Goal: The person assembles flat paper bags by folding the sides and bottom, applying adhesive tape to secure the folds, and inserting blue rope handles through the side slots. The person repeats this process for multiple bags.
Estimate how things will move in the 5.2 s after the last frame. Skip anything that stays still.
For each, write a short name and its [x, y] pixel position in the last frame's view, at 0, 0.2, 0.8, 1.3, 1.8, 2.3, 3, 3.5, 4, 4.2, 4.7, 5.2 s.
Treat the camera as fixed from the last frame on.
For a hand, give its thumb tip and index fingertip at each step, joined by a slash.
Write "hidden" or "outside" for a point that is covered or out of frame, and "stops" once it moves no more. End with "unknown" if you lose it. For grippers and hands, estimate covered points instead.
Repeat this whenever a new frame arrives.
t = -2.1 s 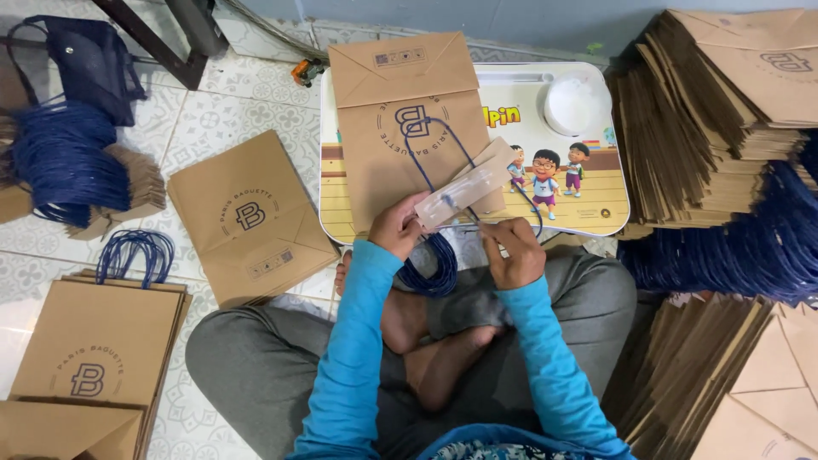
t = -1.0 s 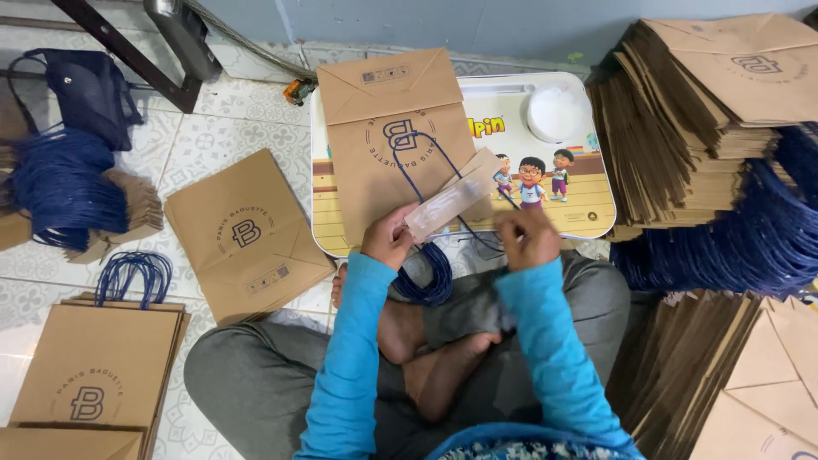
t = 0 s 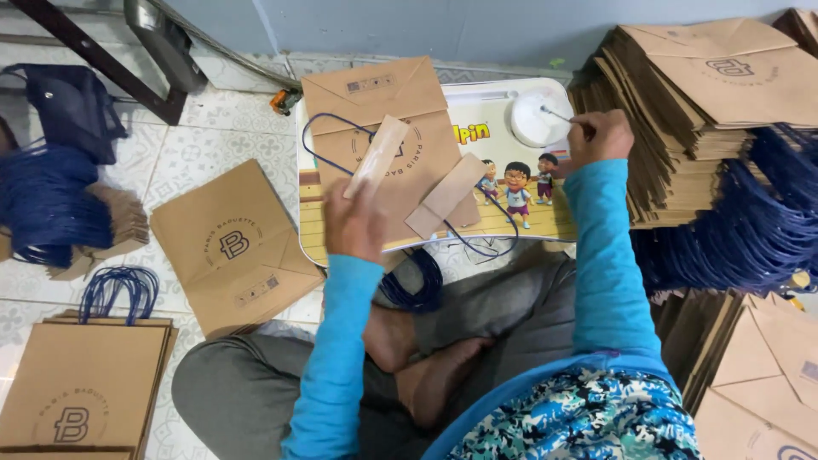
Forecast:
small glue brush: [560, 118] [551, 146] [478, 198] [452, 220] [448, 222] [521, 188] [544, 146] [502, 194] [491, 197] [445, 233] [449, 219] [444, 212]
left hand: [381, 216]/[372, 178] [428, 235]/[411, 210] [423, 236]/[410, 215] [423, 235]/[411, 215] [420, 235]/[411, 216] [419, 236]/[408, 217] [416, 231]/[407, 219] [415, 232]/[406, 221] [411, 229]/[406, 222] [410, 228]/[407, 221] [410, 227]/[406, 219] [406, 226]/[408, 225]
right hand: [578, 129]/[572, 125] [568, 145]/[566, 142] [496, 210]/[490, 208] [464, 231]/[467, 233] [470, 231]/[459, 228] [535, 180]/[535, 185] [567, 154]/[564, 151] [518, 204]/[517, 194] [512, 211]/[506, 202] [468, 245]/[461, 237] [464, 236]/[460, 235] [461, 223]/[459, 221]

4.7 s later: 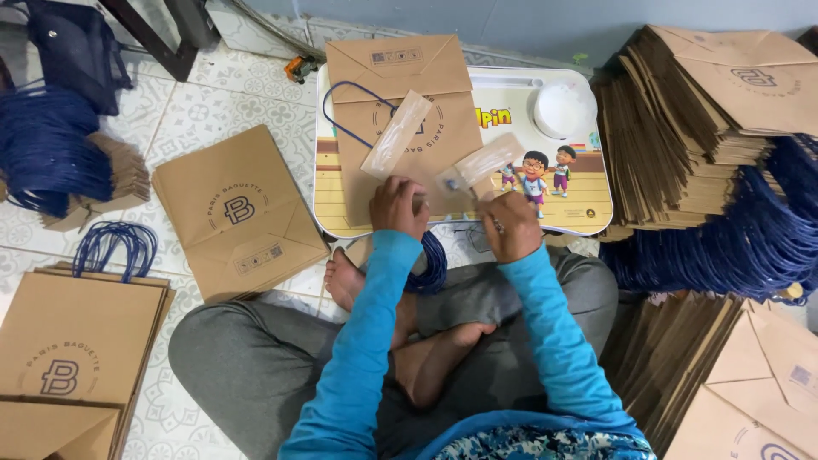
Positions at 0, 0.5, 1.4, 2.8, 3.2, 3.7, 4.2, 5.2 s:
blue rope handle with paper strip: [479, 167] [477, 171] [475, 169] [453, 207] [443, 209] [442, 210] [442, 211] [443, 224]
small glue brush: [470, 193] [466, 187] [579, 123] [570, 123] stops
left hand: [424, 202]/[421, 193] [422, 200]/[425, 199] [402, 218]/[401, 193] [402, 185]/[395, 187] [405, 191]/[399, 194] [406, 194]/[398, 197] [406, 194]/[399, 200] [405, 215]/[410, 202]
right hand: [482, 213]/[478, 211] [480, 199]/[478, 198] [578, 134]/[585, 120] [494, 231]/[494, 227] [482, 223]/[479, 219] [479, 223]/[480, 218] [479, 225]/[478, 220] [430, 172]/[440, 159]

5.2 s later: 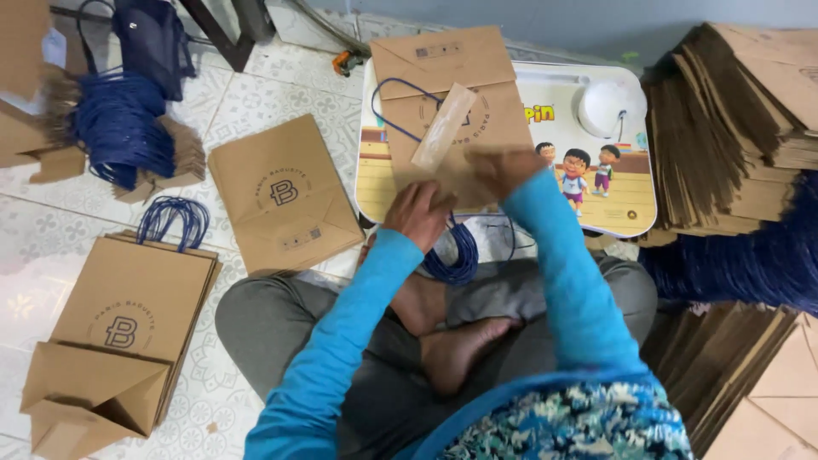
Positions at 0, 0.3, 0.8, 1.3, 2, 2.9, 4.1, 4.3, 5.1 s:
brown paper bag: [451, 120] [442, 132] [464, 127] [468, 129] [469, 126] [474, 128] [476, 120] [475, 120] [467, 123]
blue rope handle with paper strip: [440, 125] [416, 141] [453, 142] [485, 165] [563, 191] [501, 222] [495, 216] [493, 216] [492, 189]
left hand: [446, 215]/[451, 203] [439, 208]/[443, 201] [448, 210]/[446, 207] [457, 214]/[454, 204] [449, 194]/[451, 189] [452, 190]/[448, 190] [461, 201]/[455, 199] [462, 204]/[465, 204] [465, 188]/[473, 178]
right hand: [473, 175]/[483, 162] [408, 109]/[407, 103] [495, 118]/[488, 113] [507, 146]/[518, 132] [581, 219]/[590, 225] [525, 247]/[529, 245] [519, 216]/[522, 211] [517, 218]/[521, 214] [520, 181]/[514, 176]

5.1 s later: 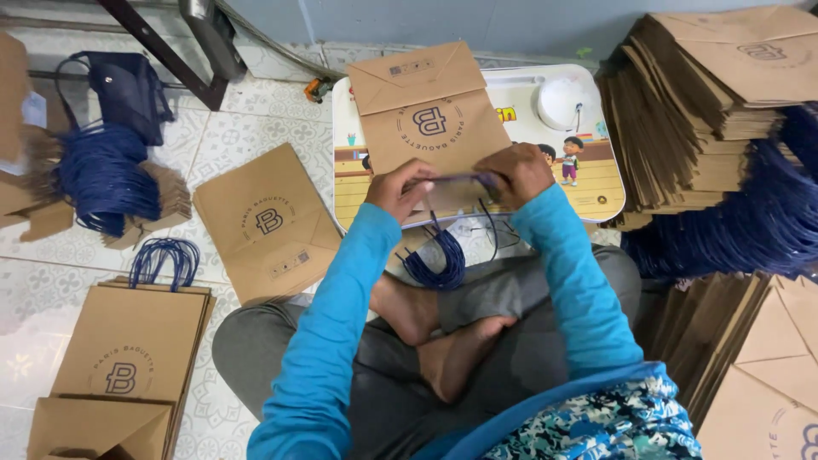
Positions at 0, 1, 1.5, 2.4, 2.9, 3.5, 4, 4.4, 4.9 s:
brown paper bag: [429, 125] [434, 127] [435, 125] [431, 130] [431, 130] [431, 130] [420, 153] [432, 240] [785, 360]
blue rope handle with paper strip: [454, 183] [455, 155] [456, 157] hidden hidden hidden hidden hidden hidden
blue rope handle with paper strip: [458, 212] [458, 212] [458, 212] hidden hidden hidden hidden [505, 375] hidden
left hand: [432, 186]/[438, 176] [420, 176]/[425, 167] [419, 175]/[424, 170] [424, 229]/[444, 191] [429, 221]/[442, 187] [430, 216]/[427, 185] [384, 233]/[370, 231] [405, 340]/[391, 290] [619, 452]/[634, 378]
right hand: [483, 173]/[477, 169] [483, 154]/[488, 152] [485, 155]/[490, 155] [432, 222]/[445, 174] [449, 232]/[448, 173] [456, 238]/[447, 175] [502, 187]/[508, 160] [521, 264]/[533, 245] outside

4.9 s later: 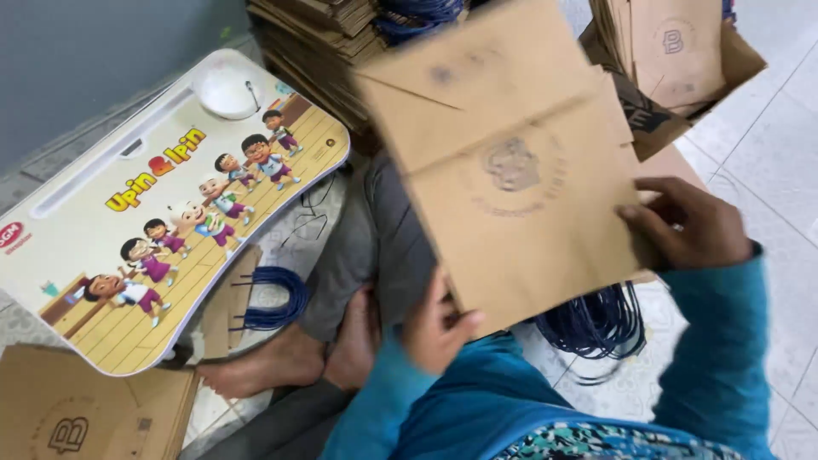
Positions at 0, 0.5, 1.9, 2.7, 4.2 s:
brown paper bag: [509, 169] [578, 196] [551, 166] stops
brown paper bag: [83, 419] [83, 419] hidden hidden [60, 445]
left hand: [476, 321]/[446, 263] [550, 296]/[529, 241] [523, 164]/[499, 127] [528, 184]/[524, 145] outside
right hand: [626, 218]/[639, 191] [633, 262]/[661, 207] [550, 147]/[564, 119] [548, 138]/[569, 107] [320, 325]/[271, 325]

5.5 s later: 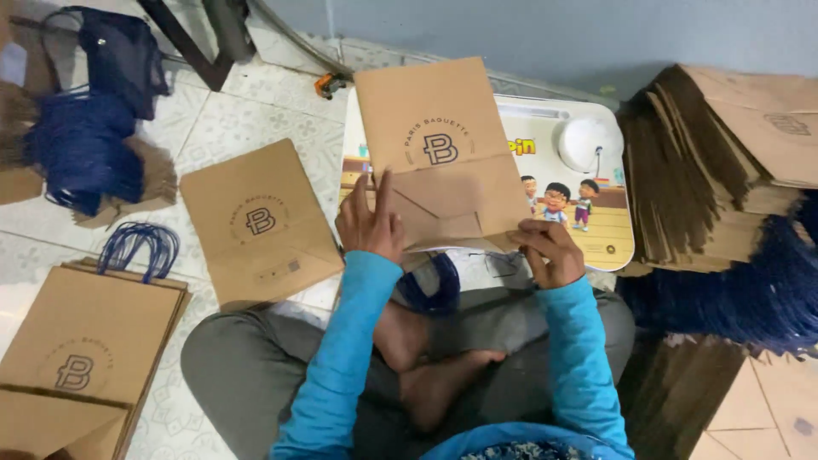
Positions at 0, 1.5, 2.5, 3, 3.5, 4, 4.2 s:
brown paper bag: [441, 156] [455, 173] [453, 180] stops
small glue brush: [597, 161] [592, 158] [496, 141] [526, 168] [462, 139] [477, 141] [459, 137]
left hand: [395, 218]/[388, 172] [453, 228]/[441, 183] [449, 219]/[442, 181] stops
right hand: [526, 237]/[509, 231] [610, 166]/[611, 163] [517, 142]/[517, 134] [551, 173]/[547, 167] [475, 146]/[470, 140] [486, 152]/[483, 146] [479, 148]/[473, 140]

